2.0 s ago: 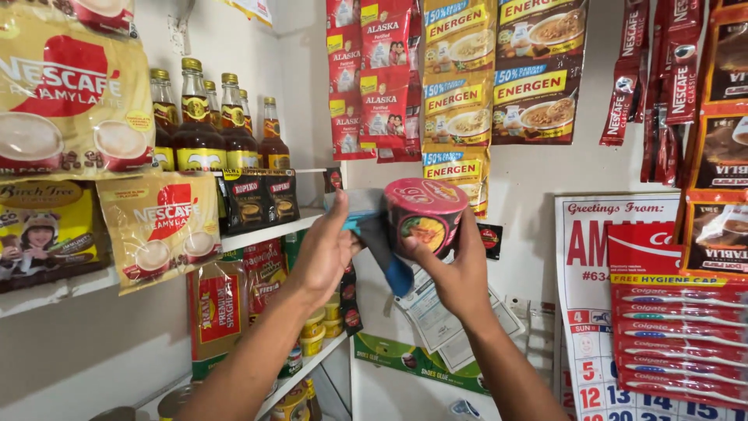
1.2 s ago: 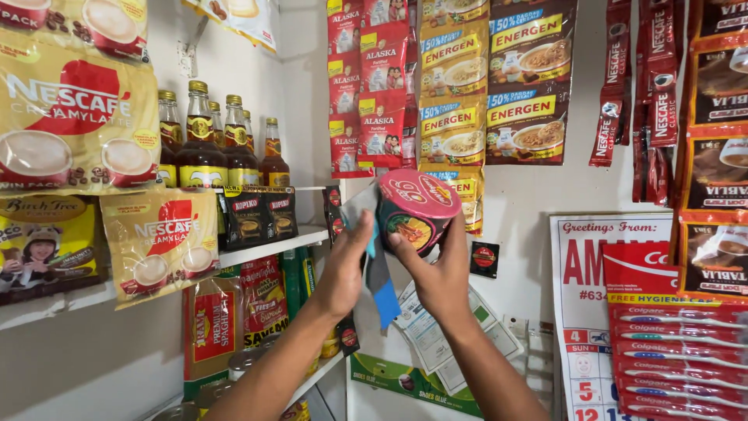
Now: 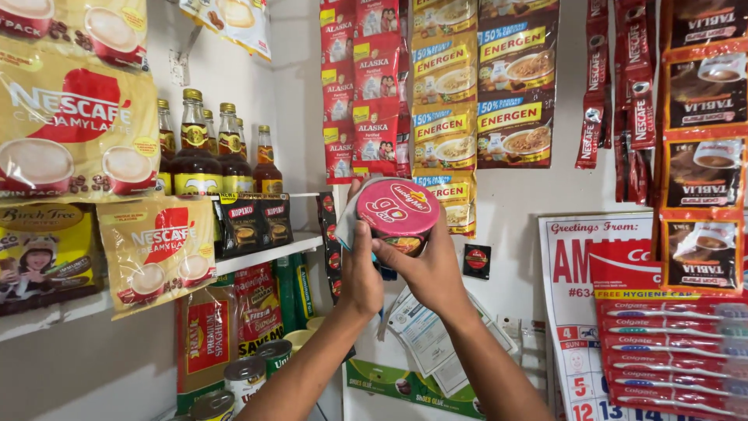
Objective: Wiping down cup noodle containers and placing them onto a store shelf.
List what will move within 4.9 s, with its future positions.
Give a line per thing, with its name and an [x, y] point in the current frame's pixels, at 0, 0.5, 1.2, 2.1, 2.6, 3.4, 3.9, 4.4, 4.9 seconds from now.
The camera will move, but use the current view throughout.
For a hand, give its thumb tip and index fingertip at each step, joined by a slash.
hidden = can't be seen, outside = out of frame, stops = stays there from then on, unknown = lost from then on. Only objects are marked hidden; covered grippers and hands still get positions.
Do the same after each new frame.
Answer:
pink-lidded cup noodle container: [396, 215] [399, 228] [418, 229] [419, 267] [406, 372] outside outside outside outside
blue and grey wiping cloth: [351, 222] [353, 232] [378, 249] [369, 285] [373, 409] outside outside outside outside
left hand: [368, 221]/[361, 181] [361, 223]/[374, 193] [389, 238]/[395, 200] [387, 280]/[406, 248] [375, 419]/[368, 362] outside outside outside outside
right hand: [366, 244]/[407, 198] [375, 252]/[403, 215] [385, 253]/[433, 209] [400, 305]/[441, 244] outside/[430, 352] outside outside outside outside

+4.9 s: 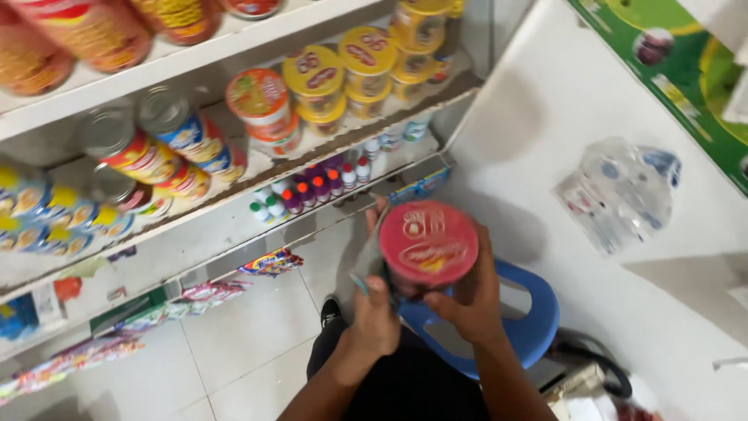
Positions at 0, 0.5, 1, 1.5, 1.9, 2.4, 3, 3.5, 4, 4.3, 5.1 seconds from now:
pink-lidded cup noodle container: [427, 247] [358, 250] [301, 289] [216, 328] [215, 326] [225, 304] [283, 285] [357, 244] [401, 227] [431, 213] [460, 212]
blue and grey wiping cloth: [368, 264] [284, 283] [185, 310] [119, 337] [96, 359] [112, 347] [217, 277] [313, 266] [363, 241] [390, 211] [419, 197]
left hand: [379, 279]/[376, 211] [288, 300]/[286, 229] [179, 335]/[203, 256] [88, 372]/[147, 285] [70, 394]/[134, 303] [93, 366]/[147, 288] [208, 268]/[251, 249] [303, 210]/[343, 221] [367, 184]/[389, 211] [386, 184]/[412, 173] [419, 168]/[438, 172]
right hand: [423, 300]/[462, 213] [335, 298]/[394, 218] [290, 343]/[312, 272] [210, 379]/[233, 294] [207, 376]/[243, 286] [208, 357]/[242, 274] [265, 329]/[301, 256] [337, 288]/[372, 216] [387, 268]/[413, 205] [409, 244]/[439, 202] [428, 239]/[475, 193]

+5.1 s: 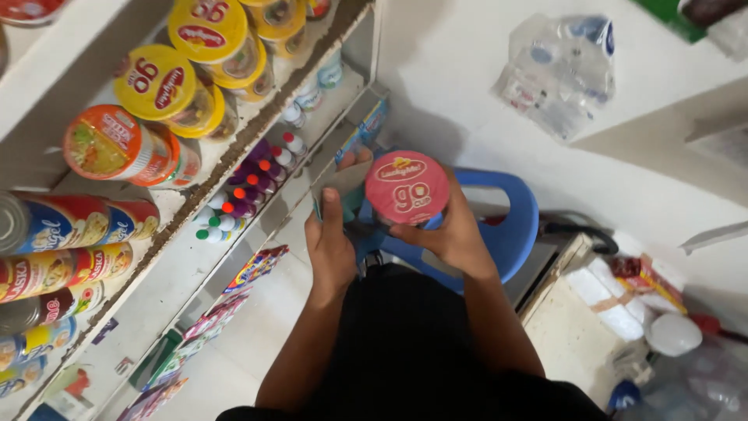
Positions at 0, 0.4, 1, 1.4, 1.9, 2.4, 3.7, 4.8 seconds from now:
pink-lidded cup noodle container: [406, 191] [410, 174] [416, 190] [419, 200] [489, 222] [604, 360] outside outside
blue and grey wiping cloth: [351, 205] [376, 189] [373, 191] [382, 197] [444, 222] [593, 318] outside outside
left hand: [335, 176]/[362, 165] [430, 234]/[431, 185] [423, 235]/[409, 172] [393, 210]/[401, 178] [454, 237]/[463, 212] [593, 324]/[617, 332] outside outside
right hand: [384, 233]/[414, 162] [404, 231]/[407, 167] [402, 230]/[398, 171] [388, 228]/[423, 184] [452, 239]/[520, 221] [556, 374]/[636, 348] outside outside

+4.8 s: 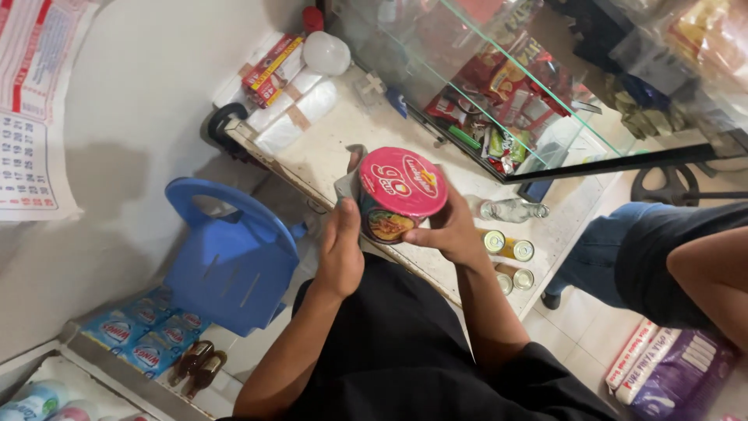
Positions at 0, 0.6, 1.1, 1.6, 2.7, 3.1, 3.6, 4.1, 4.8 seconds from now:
pink-lidded cup noodle container: [400, 193] [403, 191] [400, 184] [407, 163] [406, 167] [404, 165] [394, 166] [374, 173] [295, 270]
blue and grey wiping cloth: [349, 187] [353, 191] [344, 199] [357, 210] [352, 204] [355, 207] [358, 218] [338, 220] [256, 275]
left hand: [353, 196]/[368, 160] [361, 198]/[366, 153] [317, 182]/[344, 158] [330, 187]/[365, 180] [326, 181]/[356, 175] [329, 186]/[362, 183] [329, 184]/[365, 186] [311, 185]/[337, 191] [228, 277]/[251, 262]
right hand: [394, 241]/[409, 171] [396, 243]/[419, 167] [372, 227]/[418, 169] [378, 206]/[423, 160] [375, 206]/[415, 164] [373, 205]/[415, 162] [366, 213]/[402, 166] [349, 221]/[383, 171] [291, 321]/[302, 243]

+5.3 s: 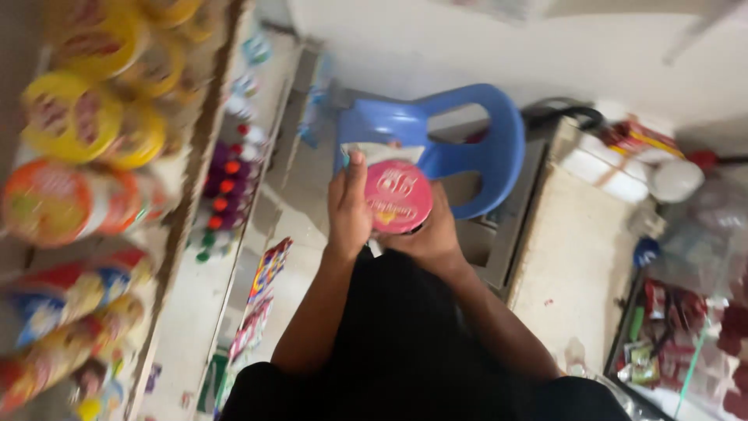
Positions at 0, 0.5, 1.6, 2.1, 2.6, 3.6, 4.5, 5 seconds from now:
pink-lidded cup noodle container: [396, 199] [304, 196] [277, 215] [290, 209] [266, 191] [267, 193] [280, 194] [283, 195]
blue and grey wiping cloth: [383, 154] [270, 183] [217, 213] [250, 209] [254, 206] [216, 204] [229, 210] [233, 211]
left hand: [367, 155]/[388, 177] [279, 195]/[266, 164] [254, 238]/[211, 202] [270, 231]/[256, 206] [271, 232]/[262, 203] [231, 234]/[221, 217] [241, 239]/[233, 214] [243, 242]/[234, 218]
right hand: [376, 235]/[410, 191] [288, 232]/[293, 162] [266, 254]/[252, 194] [279, 216]/[279, 175] [270, 226]/[271, 202] [260, 236]/[263, 165] [275, 234]/[276, 165] [276, 237]/[277, 166]

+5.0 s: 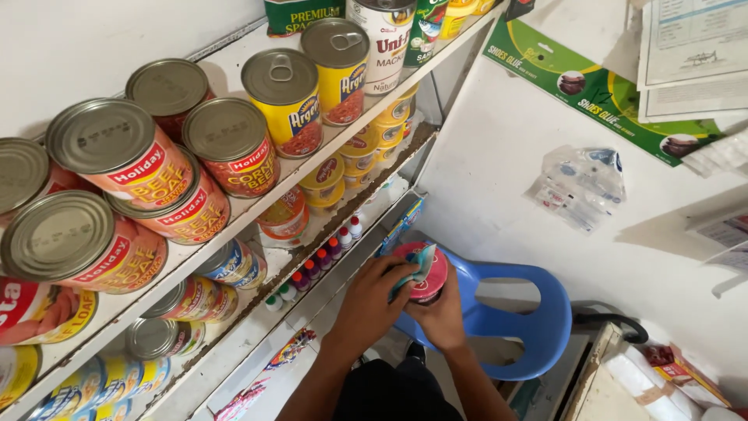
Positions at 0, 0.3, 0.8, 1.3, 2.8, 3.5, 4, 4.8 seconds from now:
pink-lidded cup noodle container: [425, 275] [425, 266] [433, 286] [491, 284] [454, 283] [416, 260] [437, 252] [428, 298]
blue and grey wiping cloth: [418, 264] [442, 261] [435, 258] [507, 278] [454, 254] [417, 255] [447, 244] [412, 280]
left hand: [411, 289]/[417, 269] [424, 283]/[434, 257] [435, 272]/[436, 260] [495, 302]/[510, 274] [452, 276]/[457, 247] [413, 282]/[417, 257] [444, 271]/[446, 244] [428, 303]/[412, 277]
right hand: [402, 304]/[432, 253] [402, 302]/[434, 256] [401, 310]/[469, 258] [460, 304]/[520, 276] [428, 300]/[465, 262] [403, 288]/[429, 243] [422, 280]/[444, 238] [417, 331]/[413, 278]

